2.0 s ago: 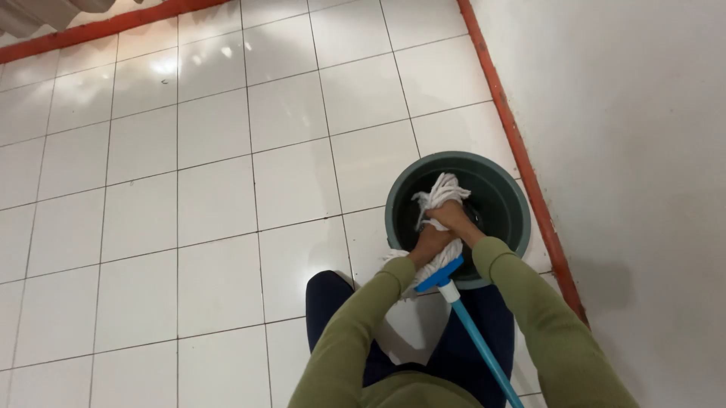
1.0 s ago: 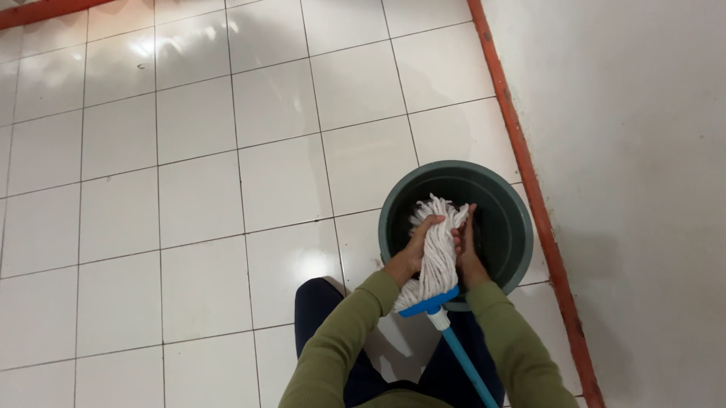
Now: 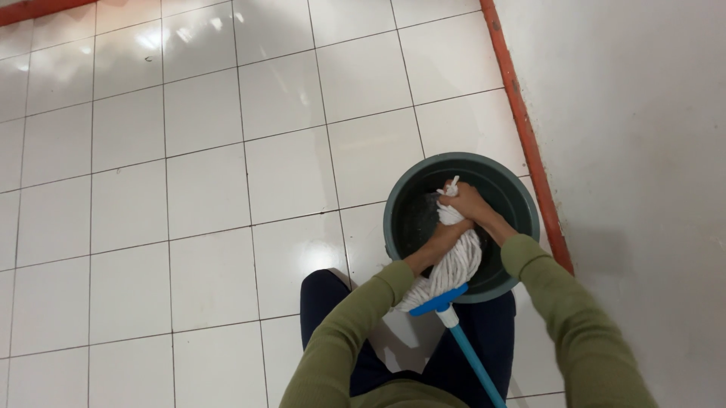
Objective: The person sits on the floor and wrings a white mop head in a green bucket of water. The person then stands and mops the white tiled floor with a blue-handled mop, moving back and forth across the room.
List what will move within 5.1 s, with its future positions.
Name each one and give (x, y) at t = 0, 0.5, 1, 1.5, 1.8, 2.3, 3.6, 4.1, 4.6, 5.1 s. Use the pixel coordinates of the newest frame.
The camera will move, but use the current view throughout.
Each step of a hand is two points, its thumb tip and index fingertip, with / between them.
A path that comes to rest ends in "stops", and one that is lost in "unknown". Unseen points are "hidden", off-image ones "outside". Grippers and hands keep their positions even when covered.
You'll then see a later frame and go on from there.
white string mop with blue handle: (440, 299) (433, 304) (436, 303) (434, 302) (429, 307) (433, 302) (429, 304) (436, 289) (436, 284) (433, 295)
left hand: (485, 217)/(472, 212) (461, 225)/(467, 238) (483, 217)/(479, 222) (477, 215)/(472, 220) (466, 227)/(467, 247) (486, 222)/(478, 220) (481, 239)/(478, 243) (482, 219)/(467, 212) (486, 212)/(470, 197) (477, 234)/(484, 229)
right hand: (437, 201)/(441, 198) (482, 191)/(443, 176) (433, 194)/(442, 200) (435, 182)/(433, 186) (486, 182)/(453, 177) (434, 193)/(450, 208) (433, 191)/(450, 206) (426, 181)/(437, 195) (424, 172)/(434, 186) (452, 193)/(446, 199)

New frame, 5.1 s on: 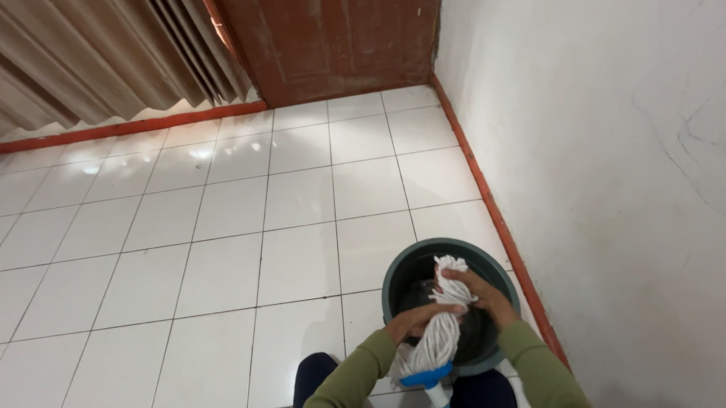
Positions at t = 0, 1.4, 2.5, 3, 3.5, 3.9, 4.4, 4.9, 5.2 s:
white string mop with blue handle: (428, 373) (435, 367) (421, 357) (423, 345) (429, 343) (434, 342) (415, 334) (422, 335) (426, 340)
left hand: (465, 309)/(472, 307) (464, 290)/(449, 283) (447, 288)/(438, 280) (445, 267)/(426, 267) (456, 296)/(455, 283) (457, 290)/(457, 283) (436, 261)/(433, 267) (437, 262)/(434, 266) (450, 278)/(437, 270)
right hand: (441, 273)/(437, 279) (439, 325)/(456, 309) (412, 305)/(437, 305) (425, 315)/(434, 308) (414, 308)/(418, 295) (422, 313)/(419, 307) (410, 303)/(439, 281) (408, 300)/(418, 291) (407, 303)/(410, 299)

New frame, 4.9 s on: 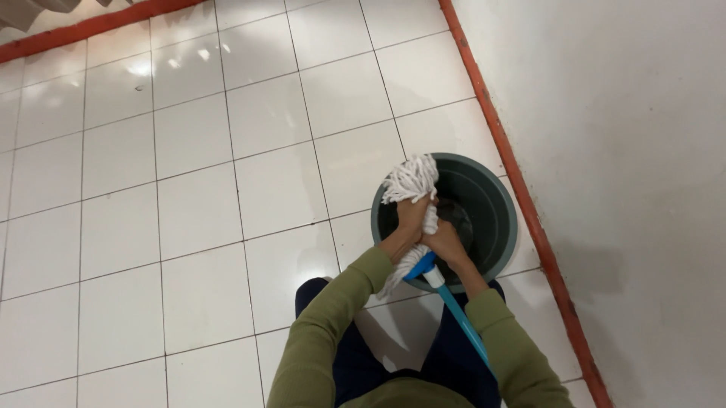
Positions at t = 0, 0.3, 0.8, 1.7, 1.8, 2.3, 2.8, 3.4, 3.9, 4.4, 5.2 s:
white string mop with blue handle: (422, 266) (427, 271) (432, 271) (430, 265) (432, 266) (443, 272) (421, 264) (420, 264) (433, 264) (432, 251) (421, 257)
left hand: (435, 188)/(431, 192) (450, 204)/(434, 194) (445, 206)/(437, 200) (456, 209)/(455, 195) (456, 215)/(459, 200) (457, 225)/(463, 217) (444, 185)/(439, 193) (452, 204)/(440, 192) (451, 219)/(453, 201) (460, 195)/(456, 189) (448, 184)/(448, 194)
right hand: (405, 234)/(415, 221) (405, 240)/(407, 231) (408, 241)/(407, 227) (415, 238)/(416, 213) (419, 242)/(418, 222) (423, 248)/(415, 235) (411, 237)/(440, 204) (402, 232)/(414, 211) (411, 231)/(416, 220) (418, 218)/(415, 208) (444, 155)/(437, 156)

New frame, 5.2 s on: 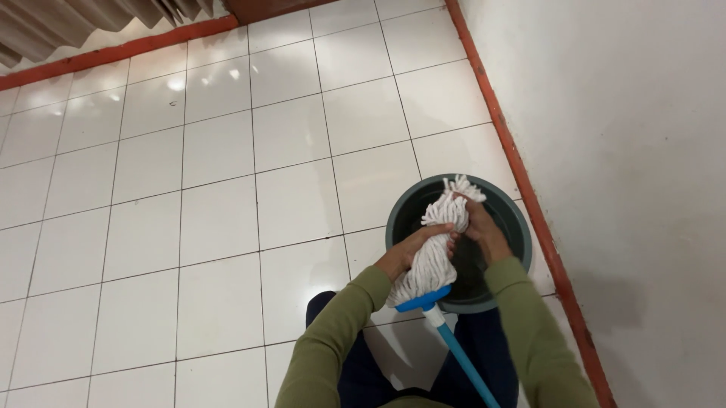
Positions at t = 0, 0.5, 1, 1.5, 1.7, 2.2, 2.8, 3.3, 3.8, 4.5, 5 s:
white string mop with blue handle: (424, 298) (436, 301) (425, 314) (437, 307) (441, 304) (442, 302) (440, 306) (438, 308) (436, 308) (440, 296) (440, 295)
left hand: (454, 226)/(454, 236) (475, 230)/(470, 226) (457, 235)/(459, 254) (485, 239)/(475, 236) (472, 238)/(472, 235) (468, 233)/(468, 223) (486, 236)/(472, 232) (461, 212)/(477, 219) (474, 232)/(477, 226) (477, 218)/(471, 227) (478, 210)/(462, 220)
right hand: (452, 194)/(446, 195) (429, 204)/(433, 189) (456, 199)/(451, 208) (423, 202)/(442, 222) (427, 196)/(448, 214) (426, 197)/(441, 214) (430, 195)/(442, 215) (489, 186)/(441, 175) (485, 187)/(451, 200) (438, 173)/(453, 198) (455, 172)/(450, 160)

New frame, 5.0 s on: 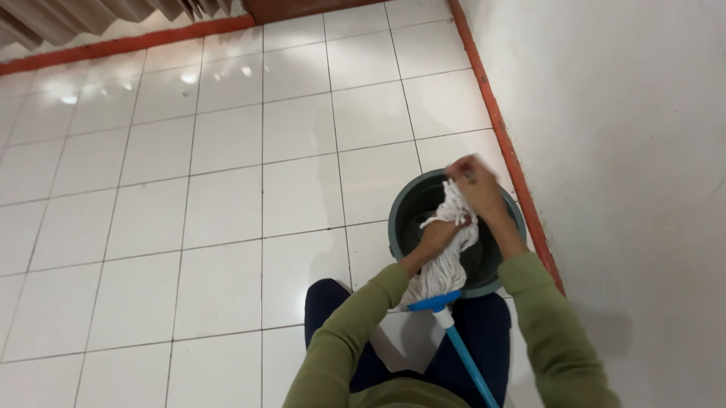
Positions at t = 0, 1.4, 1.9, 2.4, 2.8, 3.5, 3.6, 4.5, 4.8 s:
white string mop with blue handle: (436, 300) (431, 307) (414, 309) (391, 260) (383, 220) (379, 200) (381, 201) outside outside
left hand: (476, 217)/(459, 228) (461, 211)/(443, 216) (423, 213)/(398, 218) (386, 172)/(349, 179) (380, 166)/(368, 177) (361, 210)/(380, 180) (379, 203)/(400, 158) unknown
right hand: (455, 178)/(451, 167) (436, 263)/(449, 250) (422, 348)/(433, 331) (407, 301)/(413, 290) (394, 255)/(400, 253) (381, 241)/(394, 261) (377, 241)/(397, 257) outside outside/(80, 102)

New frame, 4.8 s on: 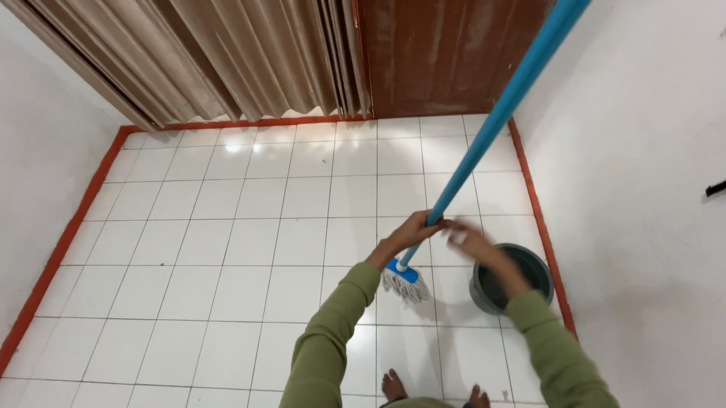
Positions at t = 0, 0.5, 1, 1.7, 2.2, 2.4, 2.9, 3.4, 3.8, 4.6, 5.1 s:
white string mop with blue handle: (403, 271) (399, 269) (432, 264) (448, 276) (526, 249) (572, 237) (614, 247) (561, 256) (506, 247) (378, 255) (338, 265)
left hand: (444, 228)/(443, 228) (446, 224)/(442, 215) (455, 219)/(439, 182) (491, 207)/(481, 209) (591, 213)/(576, 213) (634, 223)/(638, 204) (654, 216)/(659, 209) (616, 173)/(599, 189) (559, 165)/(544, 182) (420, 178)/(414, 189) (388, 187)/(382, 199)
right hand: (443, 240)/(450, 225) (441, 159)/(452, 186) (438, 149)/(445, 156) (506, 171)/(505, 124) outside outside outside (608, 239)/(603, 224) (550, 213)/(543, 191) (448, 124)/(435, 141) (469, 166)/(463, 175)

